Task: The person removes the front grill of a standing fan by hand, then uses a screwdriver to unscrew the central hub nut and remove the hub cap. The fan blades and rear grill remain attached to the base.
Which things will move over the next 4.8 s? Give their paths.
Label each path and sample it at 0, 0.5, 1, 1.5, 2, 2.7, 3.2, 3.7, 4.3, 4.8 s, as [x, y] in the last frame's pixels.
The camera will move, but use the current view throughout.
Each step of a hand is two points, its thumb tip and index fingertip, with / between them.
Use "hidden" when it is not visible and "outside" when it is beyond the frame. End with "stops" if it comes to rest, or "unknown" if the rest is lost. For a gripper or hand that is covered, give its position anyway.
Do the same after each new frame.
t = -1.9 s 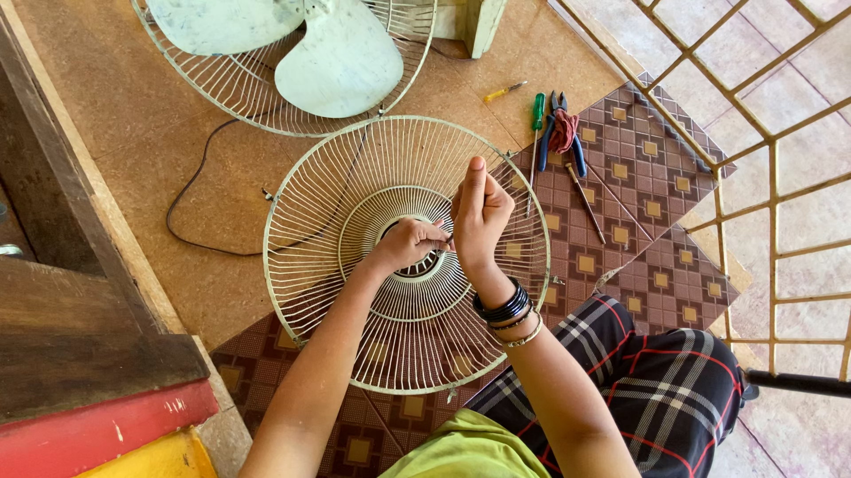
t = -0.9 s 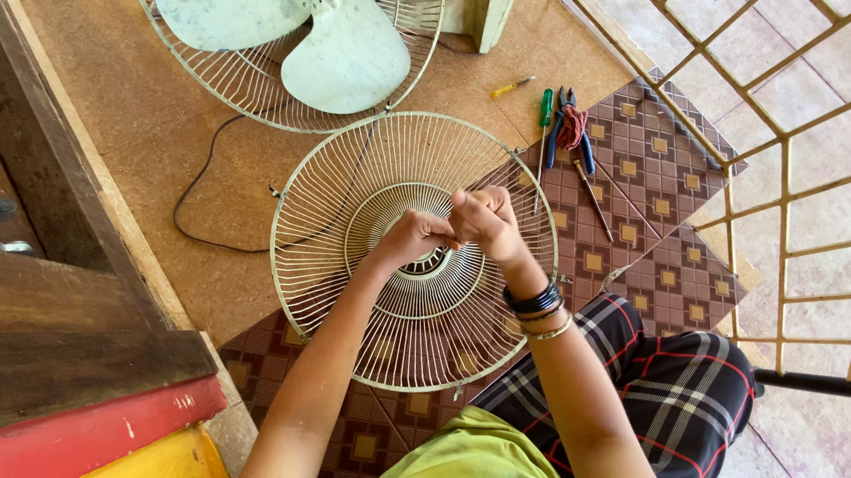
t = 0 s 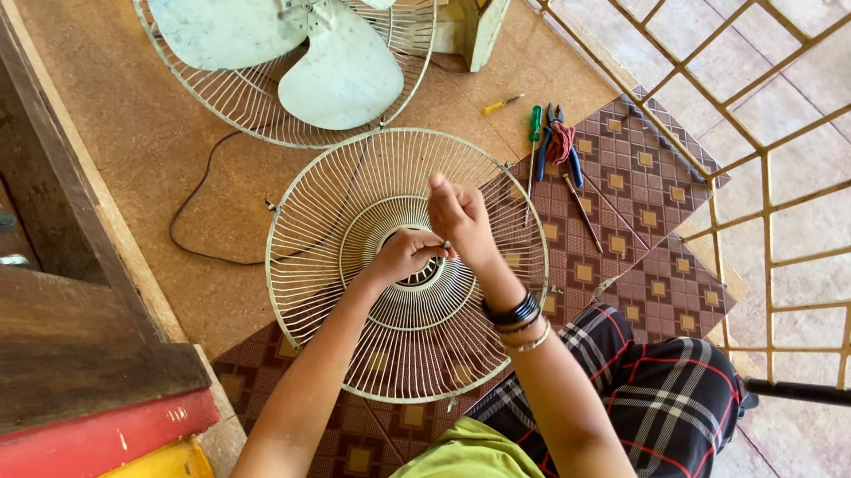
right hand: [440, 179]/[448, 221] [477, 177]/[465, 217] [479, 177]/[465, 217] [420, 192]/[462, 194] [460, 239]/[451, 234] [439, 211]/[460, 212] [448, 226]/[463, 216] [456, 229]/[453, 219] [452, 233]/[450, 221] [433, 246]/[444, 227]

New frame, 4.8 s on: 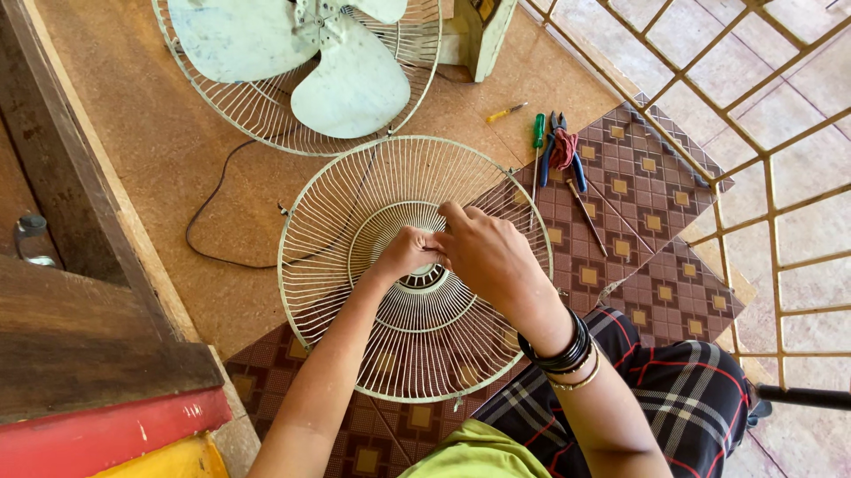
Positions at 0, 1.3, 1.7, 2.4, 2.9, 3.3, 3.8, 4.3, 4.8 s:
long screwdriver with dark brown handle: hidden [498, 231] [523, 217] [499, 251] [502, 218] [488, 217] [449, 242] [436, 244] [433, 245]
left hand: [451, 261]/[448, 256] [447, 269]/[441, 260] [443, 228]/[436, 219] [410, 305]/[419, 239] [424, 299]/[412, 237] [431, 287]/[415, 226] [420, 247]/[418, 241] [419, 267]/[424, 260] [418, 272]/[422, 268]
right hand: [441, 245]/[452, 226] [524, 217]/[521, 204] [568, 213]/[564, 206] [534, 216]/[519, 222] [545, 209]/[534, 212] [511, 208]/[511, 202] [450, 234]/[461, 206] [434, 243]/[440, 212] [430, 248]/[433, 216]

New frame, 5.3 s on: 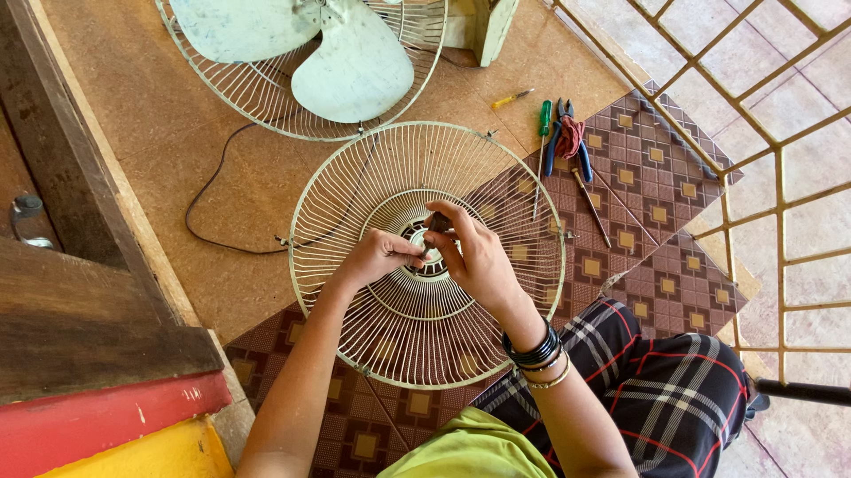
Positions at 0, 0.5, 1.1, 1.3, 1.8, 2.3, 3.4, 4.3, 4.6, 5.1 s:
long screwdriver with dark brown handle: [432, 234] [428, 241] [431, 232] [431, 241] [439, 231] [438, 232] [426, 241] [428, 247] [433, 246] [507, 211]
left hand: [419, 262]/[423, 256] [420, 261]/[423, 255] [419, 262]/[422, 261] [422, 264]/[427, 257] [423, 262]/[424, 257] [425, 267]/[426, 261] [418, 262]/[419, 258] [428, 272]/[432, 269] [430, 273]/[430, 266] [411, 283]/[407, 273]
right hand: [429, 236]/[433, 204] [430, 228]/[420, 201] [416, 236]/[418, 215] [438, 228]/[428, 203] [422, 227]/[439, 213] [421, 231]/[428, 209] [421, 234]/[417, 208] [441, 249]/[410, 204] [439, 235]/[424, 210] [549, 191]/[553, 179]

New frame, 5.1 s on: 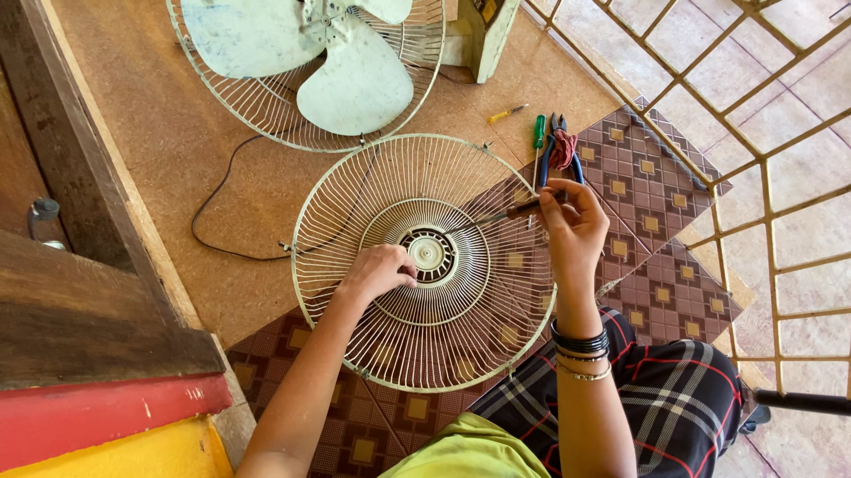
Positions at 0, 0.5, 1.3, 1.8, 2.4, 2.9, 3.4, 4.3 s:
long screwdriver with dark brown handle: [505, 215] [512, 219] [508, 216] [486, 217] [438, 201] [432, 189] stops
left hand: [413, 288]/[409, 278] [420, 217]/[418, 205] [415, 289]/[397, 213] [420, 234]/[421, 227] [419, 227]/[425, 222] stops
right hand: [545, 195]/[549, 184] [549, 206]/[553, 196] [554, 202]/[559, 196] [515, 209]/[520, 196] [444, 190]/[446, 172] [435, 183]/[431, 152] [429, 179]/[422, 152] [435, 178]/[429, 155]

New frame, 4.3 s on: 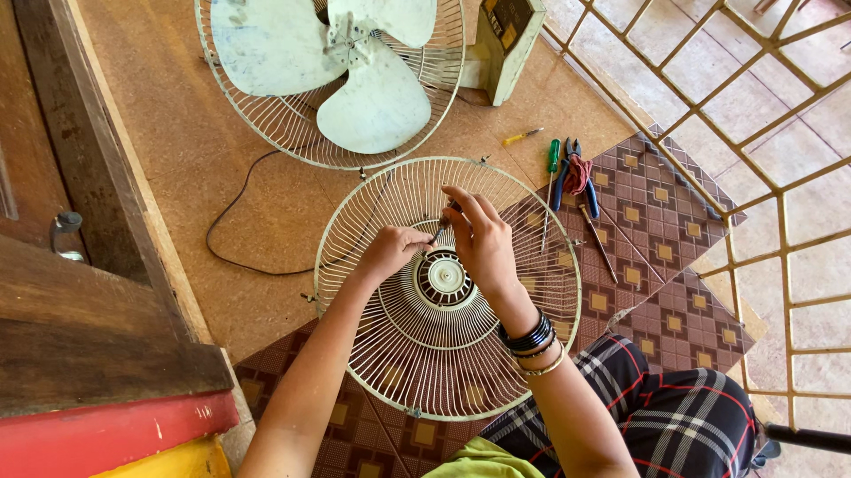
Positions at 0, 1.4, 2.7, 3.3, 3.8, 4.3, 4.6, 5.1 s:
right hand: [452, 208]/[447, 185] [437, 224]/[425, 192] [442, 217]/[447, 205] [442, 216]/[435, 199] [442, 222]/[426, 202] [429, 217]/[435, 188] [439, 216]/[430, 195] [446, 211]/[437, 191]

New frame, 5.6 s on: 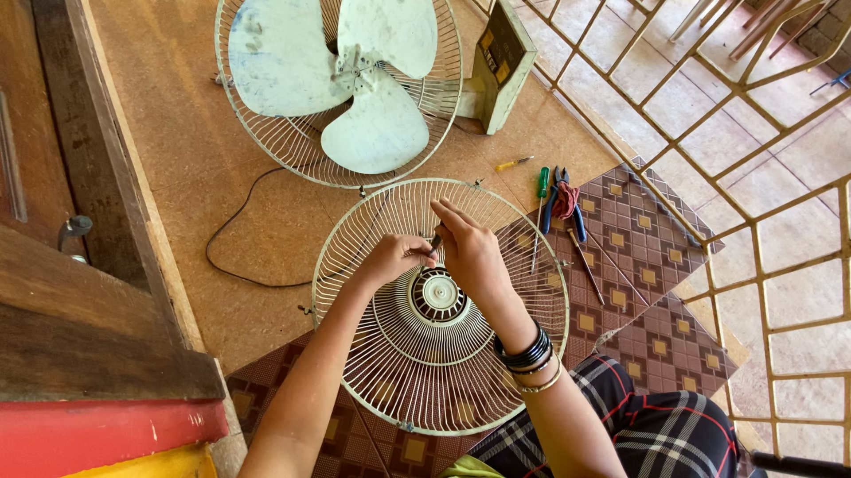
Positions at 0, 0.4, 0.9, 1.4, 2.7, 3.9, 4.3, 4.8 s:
long screwdriver with dark brown handle: [437, 239] [438, 237] [437, 239] [440, 246] [468, 270] [473, 258] stops
left hand: [435, 262]/[435, 257] [436, 261]/[435, 255] [437, 264]/[437, 257] [437, 269]/[435, 261] [414, 242]/[408, 242] [425, 227]/[419, 240] [419, 229]/[417, 225] [413, 233]/[417, 221]
right hand: [437, 225]/[433, 195] [448, 228]/[436, 201] [445, 227]/[436, 206] [442, 234]/[424, 207] [479, 286]/[489, 278] [488, 281]/[490, 286] stops

